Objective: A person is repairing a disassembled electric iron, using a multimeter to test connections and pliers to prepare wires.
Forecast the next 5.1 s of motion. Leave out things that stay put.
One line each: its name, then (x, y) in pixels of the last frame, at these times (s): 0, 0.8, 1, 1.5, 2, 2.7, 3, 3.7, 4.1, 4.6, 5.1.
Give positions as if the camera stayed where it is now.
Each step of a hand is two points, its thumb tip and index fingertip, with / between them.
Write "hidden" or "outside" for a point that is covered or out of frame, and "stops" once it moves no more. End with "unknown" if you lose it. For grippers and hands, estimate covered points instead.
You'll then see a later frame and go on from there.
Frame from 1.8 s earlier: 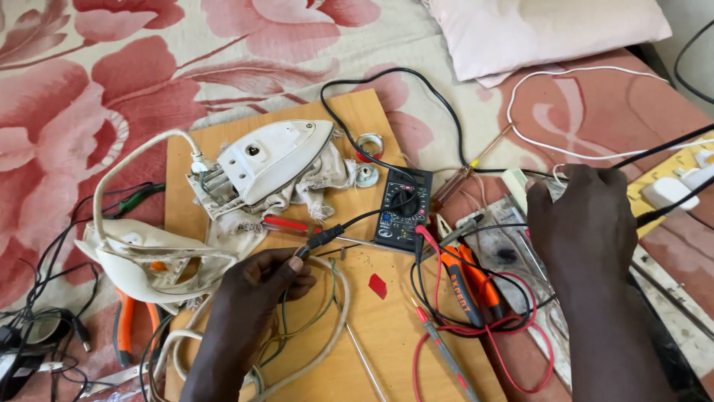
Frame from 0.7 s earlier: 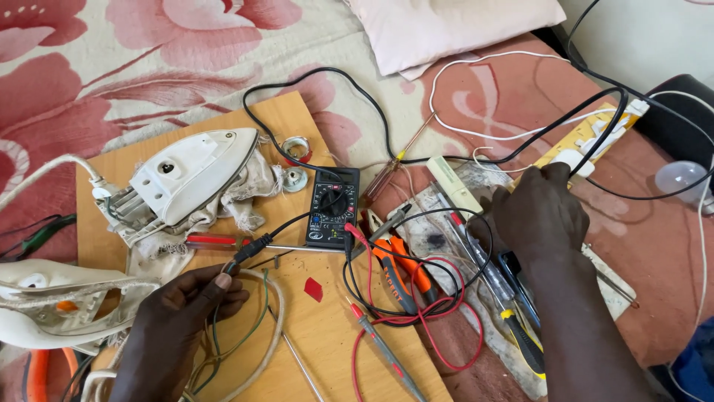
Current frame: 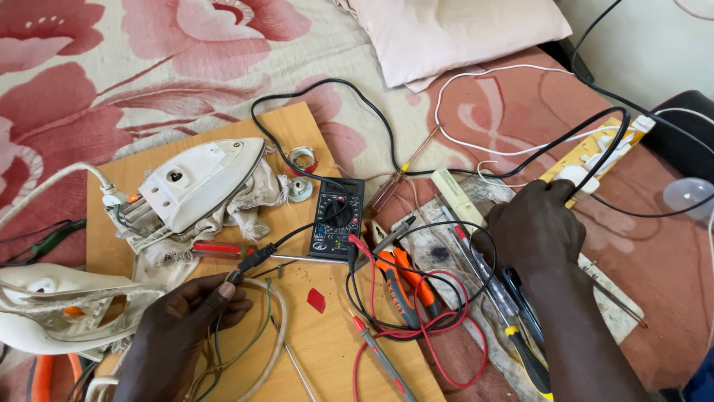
black power cord with connector: (259, 257) (259, 257) (260, 257) (259, 256) (260, 259) (256, 258) (253, 261) (245, 273) (247, 274) (258, 265) (247, 262)
cream iron cord with exposed wires: (268, 317) (269, 318) (269, 318) (268, 318) (266, 321) (265, 321) (260, 323) (249, 333) (251, 332) (249, 328) (240, 329)
left hand: (229, 287)/(238, 282) (229, 288)/(239, 282) (230, 287)/(239, 283) (228, 288)/(238, 282) (228, 288)/(238, 284) (230, 289)/(242, 282) (229, 287)/(241, 283) (225, 292)/(236, 299) (230, 294)/(235, 301) (226, 311)/(229, 323) (225, 292)/(221, 321)
right hand: (504, 206)/(537, 201) (506, 205)/(535, 201) (506, 205)/(534, 201) (512, 205)/(538, 196) (521, 197)/(541, 194) (262, 272)/(268, 279) (266, 267)/(268, 267) (257, 263)/(260, 265) (259, 266)/(262, 264) (267, 258)/(266, 255) (262, 247)/(259, 278)

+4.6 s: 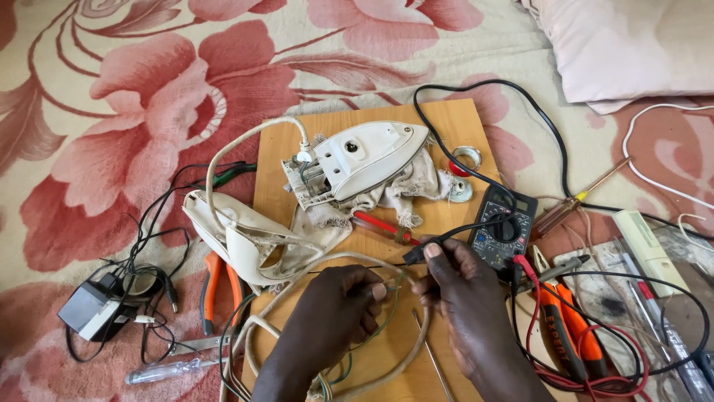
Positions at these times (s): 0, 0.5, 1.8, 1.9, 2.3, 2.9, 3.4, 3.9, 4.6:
white iron base with soleplate: (364, 157) (364, 157) (357, 158) (359, 158) (365, 154) (372, 156) (382, 149) (383, 151) (371, 152)
left hand: (380, 288)/(383, 301) (394, 273)/(385, 299) (382, 262)/(385, 264) (378, 258)/(379, 259) (341, 232)/(317, 217) (353, 240)/(346, 226) (358, 242)/(358, 232) (364, 246)/(368, 239) (366, 248)/(370, 247)
right hand: (430, 249)/(421, 245) (433, 238)/(419, 267) (401, 108)/(424, 136) (397, 117)/(425, 133) (399, 108)/(432, 130) (436, 118)/(421, 121) (425, 137)/(406, 125) (424, 137)/(412, 131) (403, 130)/(408, 146)

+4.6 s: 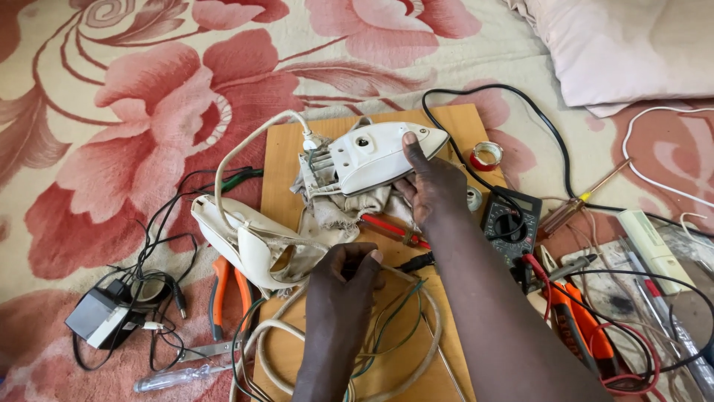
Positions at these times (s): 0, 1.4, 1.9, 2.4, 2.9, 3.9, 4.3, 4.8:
cream iron cord with exposed wires: (421, 316) (421, 314) (425, 320) (422, 322) (422, 323) (427, 334) stops
left hand: (375, 252)/(379, 251) (405, 278)/(394, 280) (413, 283)/(410, 280) (403, 270)/(403, 288) (407, 275)/(406, 284) (417, 278)/(417, 285) (412, 270)/(415, 284) (408, 270)/(409, 277)
right hand: (409, 136)/(413, 151) (446, 285)/(446, 274) (425, 278)/(420, 269) (424, 276)/(416, 274) (426, 280)/(418, 264) (426, 281)/(428, 272) (421, 276)/(414, 281) (427, 278)/(426, 267)

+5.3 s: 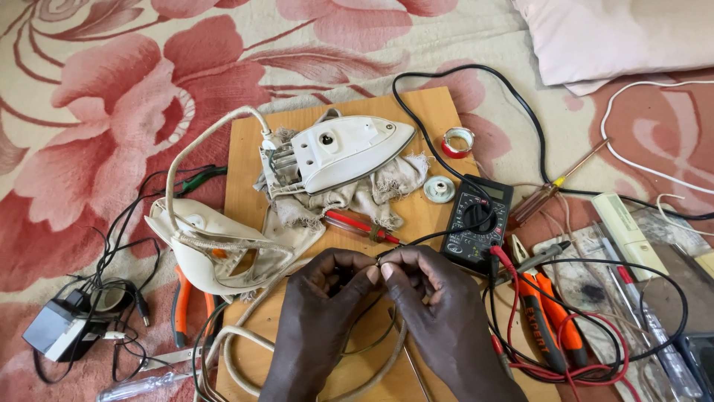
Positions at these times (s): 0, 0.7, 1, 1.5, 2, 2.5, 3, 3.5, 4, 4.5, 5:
left hand: (380, 270)/(376, 269) (390, 277)/(391, 272) (385, 269)/(386, 269) (379, 268)/(383, 271) (381, 270)/(383, 278) (379, 277)/(382, 284) (380, 275)/(383, 284) (382, 275)/(385, 285) (385, 278)/(388, 287) (381, 268)/(383, 273) (386, 277)/(395, 275)
right hand: (388, 268)/(381, 269) (396, 274)/(396, 278) (393, 265)/(388, 266) (391, 270)/(385, 257) (392, 269)/(386, 261) (390, 277)/(381, 269) (391, 276)/(383, 269) (391, 274)/(385, 265) (395, 276)/(390, 268) (388, 275)/(387, 267) (402, 283)/(401, 282)

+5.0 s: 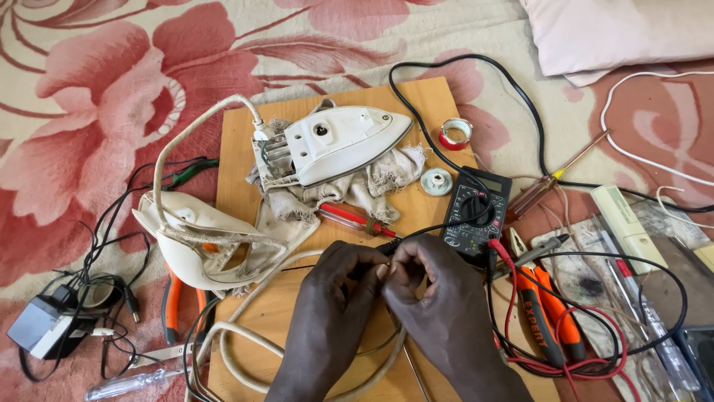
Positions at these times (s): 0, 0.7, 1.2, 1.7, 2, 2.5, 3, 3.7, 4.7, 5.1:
left hand: (382, 270)/(391, 268) (373, 266)/(377, 269) (381, 272)/(378, 270) (387, 277)/(383, 277) (391, 278)/(389, 278) (369, 275)/(367, 275) (407, 311)/(374, 290) (394, 309)/(394, 314) (393, 299)/(392, 311) (388, 301)/(393, 306)
right hand: (398, 277)/(397, 276) (391, 270)/(389, 262) (393, 271)/(391, 261) (399, 273)/(395, 267) (402, 276)/(403, 267) (427, 288)/(423, 280) (431, 332)/(427, 323) (422, 307)/(414, 274) (409, 297)/(408, 300) (403, 297)/(399, 297)

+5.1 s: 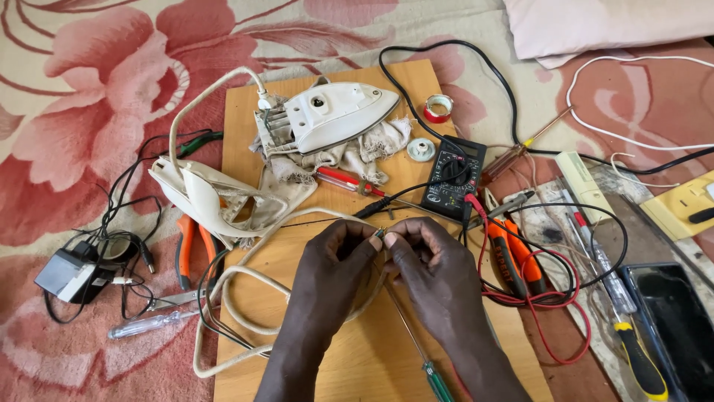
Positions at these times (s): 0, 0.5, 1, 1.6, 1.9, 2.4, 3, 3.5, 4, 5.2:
left hand: (377, 241)/(381, 246) (377, 240)/(381, 247) (381, 240)/(385, 248) (381, 239)/(382, 243) (382, 239)/(384, 245) (381, 236)/(383, 240) (383, 236)/(385, 243) (381, 236)/(384, 242) (382, 239)/(383, 241) (372, 238)/(372, 229)
right hand: (390, 241)/(387, 242) (394, 240)/(384, 223) (389, 240)/(385, 232) (394, 240)/(388, 225) (395, 238)/(392, 221) (394, 240)/(392, 232) (396, 238)/(394, 225) (405, 239)/(398, 224) (404, 242)/(395, 224) (397, 243)/(389, 226)

